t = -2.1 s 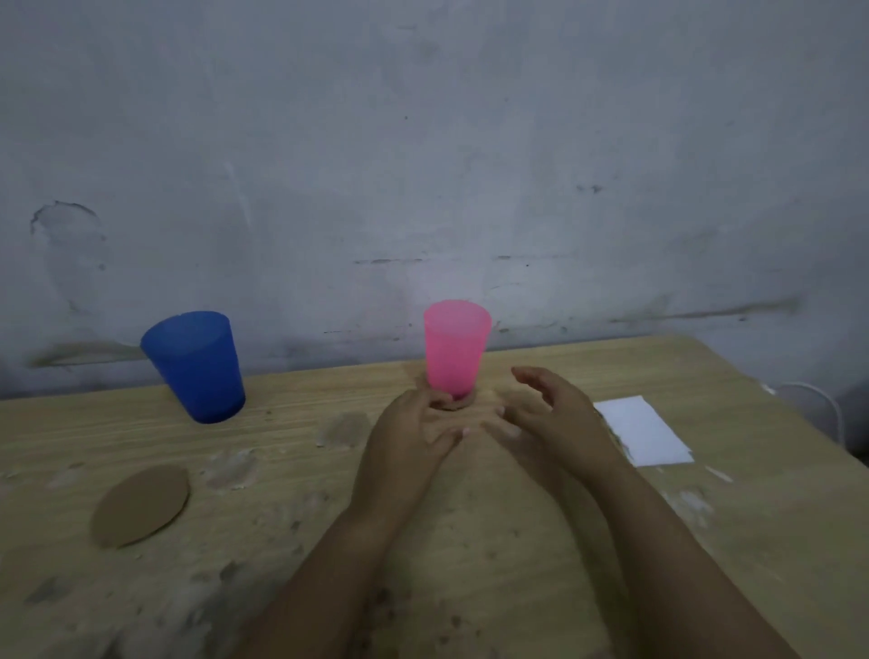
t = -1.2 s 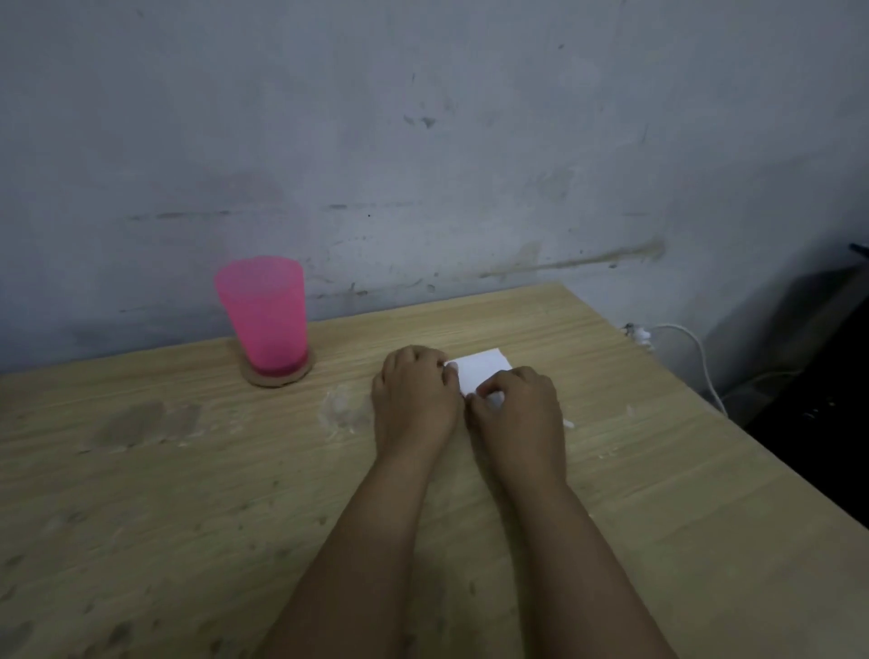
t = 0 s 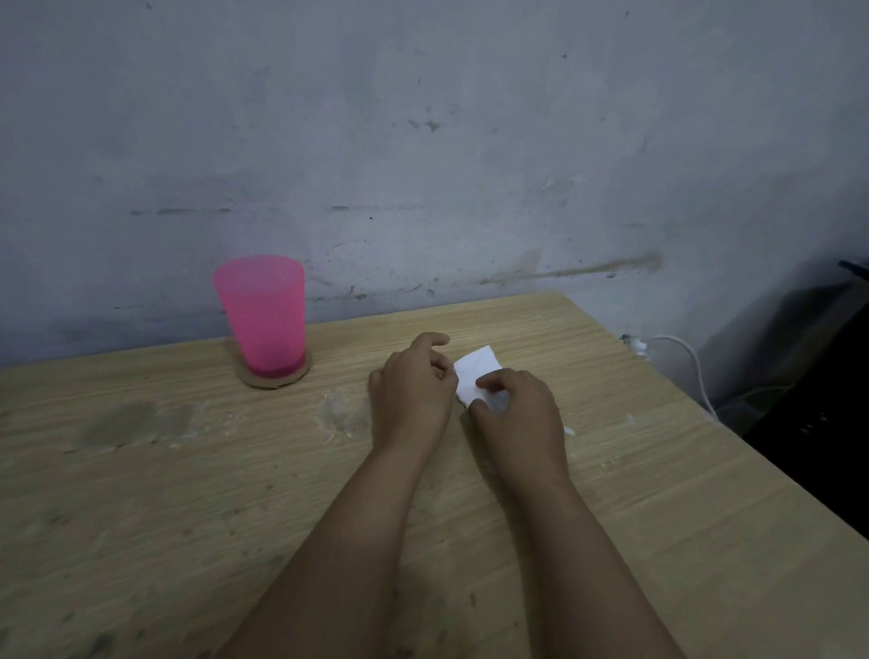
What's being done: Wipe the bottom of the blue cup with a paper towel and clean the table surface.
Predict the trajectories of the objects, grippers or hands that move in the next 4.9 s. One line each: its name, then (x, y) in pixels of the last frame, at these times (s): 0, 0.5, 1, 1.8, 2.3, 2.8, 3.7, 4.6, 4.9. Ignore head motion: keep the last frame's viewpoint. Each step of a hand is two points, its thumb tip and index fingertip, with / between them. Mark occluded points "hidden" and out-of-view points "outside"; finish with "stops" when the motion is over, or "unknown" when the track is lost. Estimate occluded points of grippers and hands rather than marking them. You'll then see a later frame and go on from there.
white paper towel: (479, 375) (505, 377) (530, 365) (286, 343) outside outside outside outside outside
white paper towel: hidden (482, 413) (493, 405) (497, 383) (497, 383) hidden hidden hidden hidden
left hand: (442, 371)/(450, 339) (490, 362)/(473, 307) (476, 384)/(492, 359) (265, 363)/(261, 350) outside outside outside outside outside
right hand: (474, 399)/(475, 377) (497, 369)/(492, 360) (526, 367)/(529, 350) (294, 368)/(293, 360) (37, 392)/(29, 381) (29, 357)/(20, 352) outside/(38, 372) outside outside

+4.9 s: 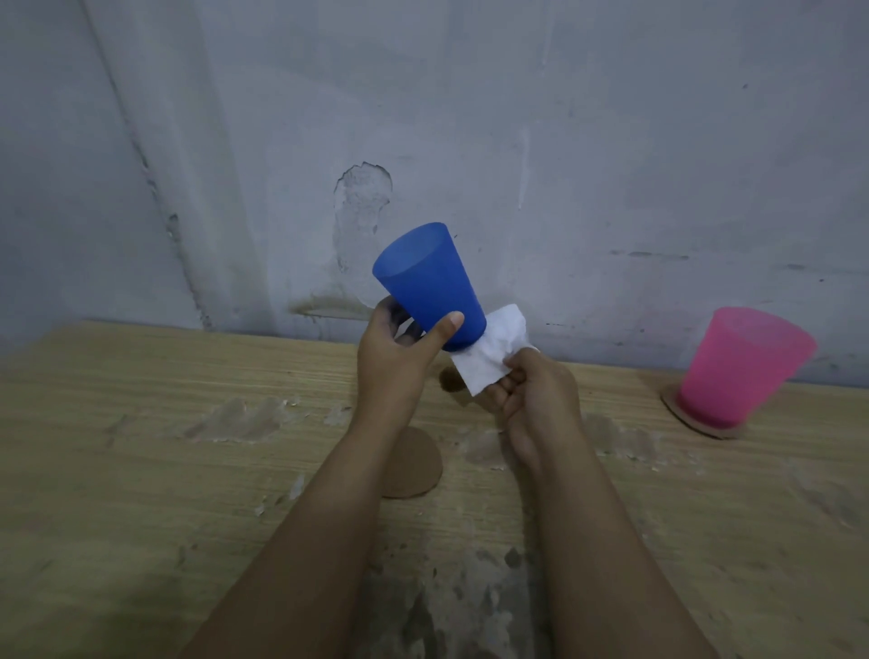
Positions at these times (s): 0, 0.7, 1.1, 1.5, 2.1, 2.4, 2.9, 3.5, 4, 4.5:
blue plastic cup: (432, 285) (445, 286) (453, 294) (451, 289) (434, 287) (441, 290) (429, 287) (406, 296) (373, 324) (372, 320)
white paper towel: (492, 348) (473, 357) (493, 348) (496, 340) (484, 354) (465, 366) (488, 342) (501, 341) (494, 348) (482, 340)
left hand: (455, 318)/(417, 289) (472, 323)/(433, 290) (478, 329)/(440, 297) (478, 329)/(439, 295) (460, 321)/(423, 291) (465, 326)/(428, 296) (453, 319)/(416, 294) (429, 325)/(392, 292) (394, 352)/(351, 313) (344, 305)/(320, 270)
right hand: (503, 361)/(493, 345) (487, 346)/(459, 320) (509, 341)/(483, 329) (507, 342)/(480, 331) (509, 351)/(484, 338) (489, 346)/(463, 332) (513, 343)/(486, 331) (531, 341)/(515, 331) (523, 343)/(515, 340) (503, 340)/(499, 330)

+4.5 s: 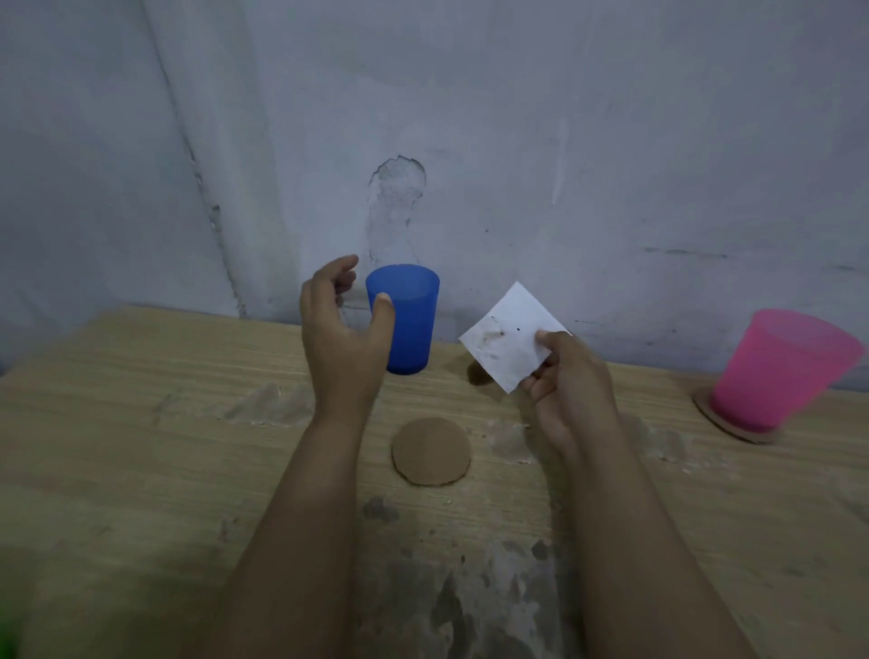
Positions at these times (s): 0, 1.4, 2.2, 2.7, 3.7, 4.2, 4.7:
white paper towel: (512, 336) (488, 356) (494, 380) (463, 365) (526, 365) (512, 362) (478, 376)
left hand: (379, 297)/(356, 262) (466, 356)/(464, 344) (464, 370)/(472, 356) (445, 354)/(454, 351) (493, 461)/(478, 392) (527, 532)/(522, 473) (527, 539)/(514, 485)
right hand: (532, 336)/(529, 326) (508, 367)/(502, 347) (530, 370)/(505, 361) (473, 396)/(462, 365) (543, 376)/(539, 377) (527, 373)/(514, 372) (492, 381)/(473, 375)

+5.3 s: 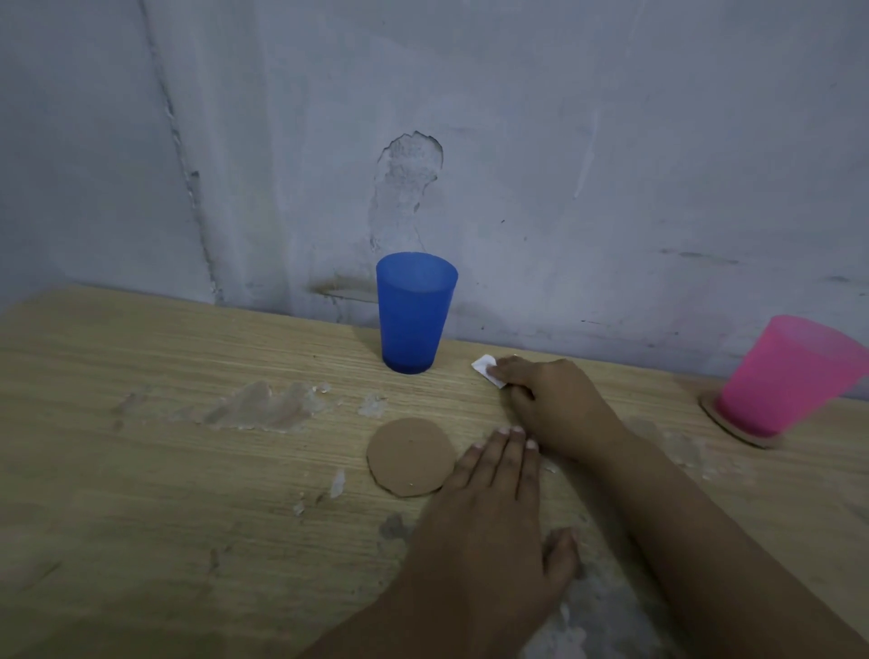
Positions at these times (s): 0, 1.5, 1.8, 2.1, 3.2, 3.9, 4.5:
white paper towel: (489, 370) (487, 382) (486, 379) (495, 376) (499, 397) (458, 375) (509, 369)
left hand: (567, 550)/(529, 494) (574, 513)/(535, 410) (576, 512)/(537, 411) (575, 513)/(536, 412) (574, 515)/(535, 410) (573, 515)/(532, 415) (571, 514)/(529, 413)
right hand: (510, 383)/(480, 364) (504, 381)/(479, 390) (513, 385)/(489, 384) (520, 379)/(495, 375) (517, 407)/(506, 403) (485, 389)/(477, 399) (529, 395)/(519, 391)

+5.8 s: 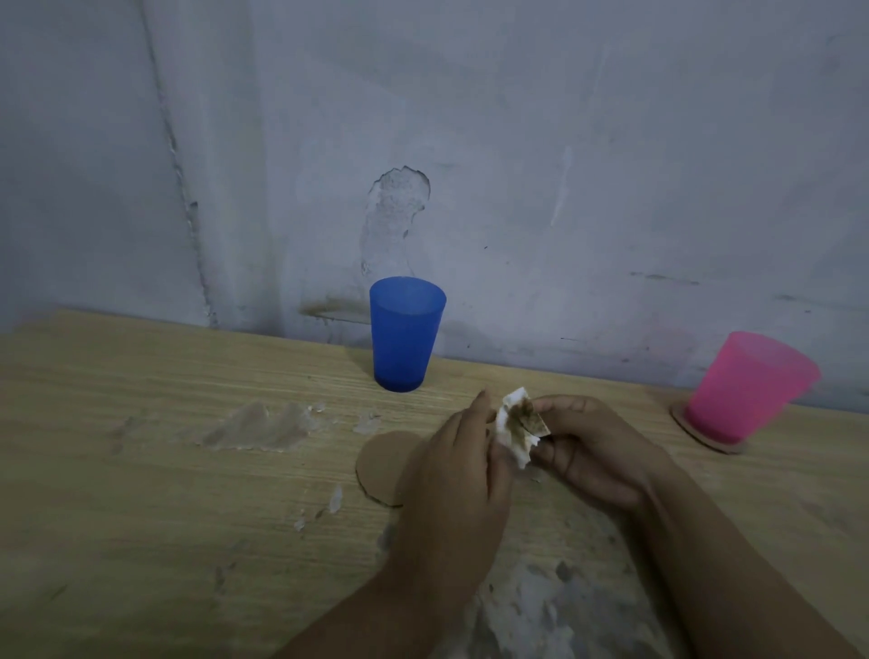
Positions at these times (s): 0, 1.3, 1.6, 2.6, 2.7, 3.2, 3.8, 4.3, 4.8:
white paper towel: (520, 425) (497, 427) (497, 420) (515, 402) (529, 394) (518, 389) (495, 405) (504, 384) (482, 389)
left hand: (502, 430)/(493, 373) (482, 418)/(482, 414) (499, 422)/(491, 412) (515, 461)/(509, 377) (525, 473)/(527, 409) (539, 493)/(517, 423) (530, 485)/(501, 413) (529, 486)/(499, 414) (541, 513)/(510, 424)
right hand: (527, 422)/(502, 418) (501, 422)/(485, 420) (501, 430)/(498, 412) (517, 395)/(513, 384) (533, 387)/(528, 377) (519, 427)/(509, 396) (499, 410)/(497, 412) (514, 392)/(500, 384) (499, 401)/(481, 390)

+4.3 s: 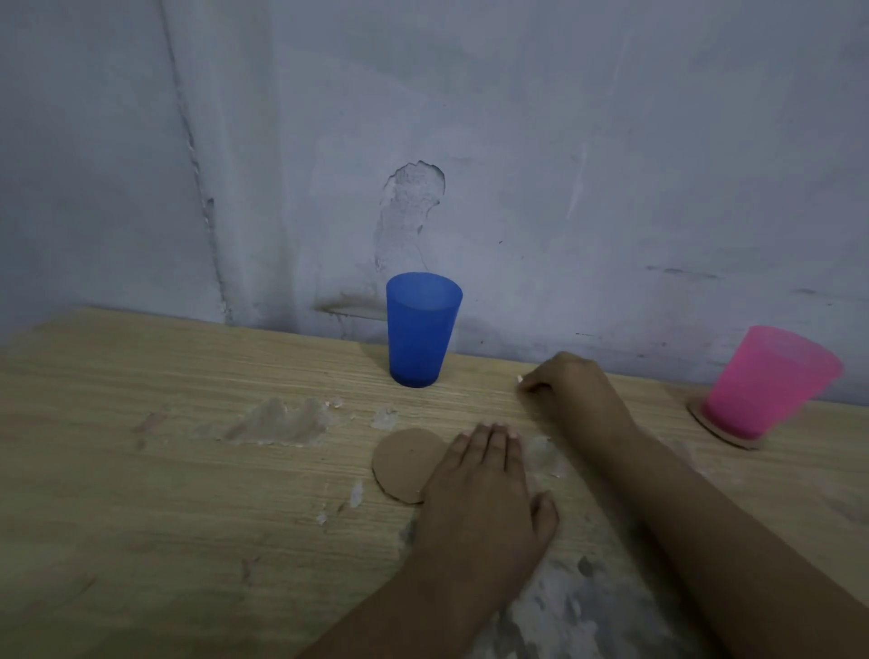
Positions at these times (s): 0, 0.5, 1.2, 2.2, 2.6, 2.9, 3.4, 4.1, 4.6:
white paper towel: (520, 379) (498, 384) (516, 396) (468, 380) (456, 376) (461, 399) (503, 365) (495, 376) (499, 395)
left hand: (549, 481)/(517, 409) (562, 507)/(529, 419) (563, 504)/(526, 419) (564, 501)/(511, 413) (562, 499)/(504, 412) (562, 498)/(504, 411) (558, 501)/(504, 414) (558, 500)/(498, 413) (559, 499)/(489, 411)
right hand: (531, 387)/(516, 379) (515, 396)/(497, 385) (528, 407)/(519, 407) (479, 380)/(473, 385) (475, 376)/(459, 379) (470, 398)/(464, 399) (524, 364)/(507, 369) (512, 375)/(499, 380) (510, 395)/(500, 397)

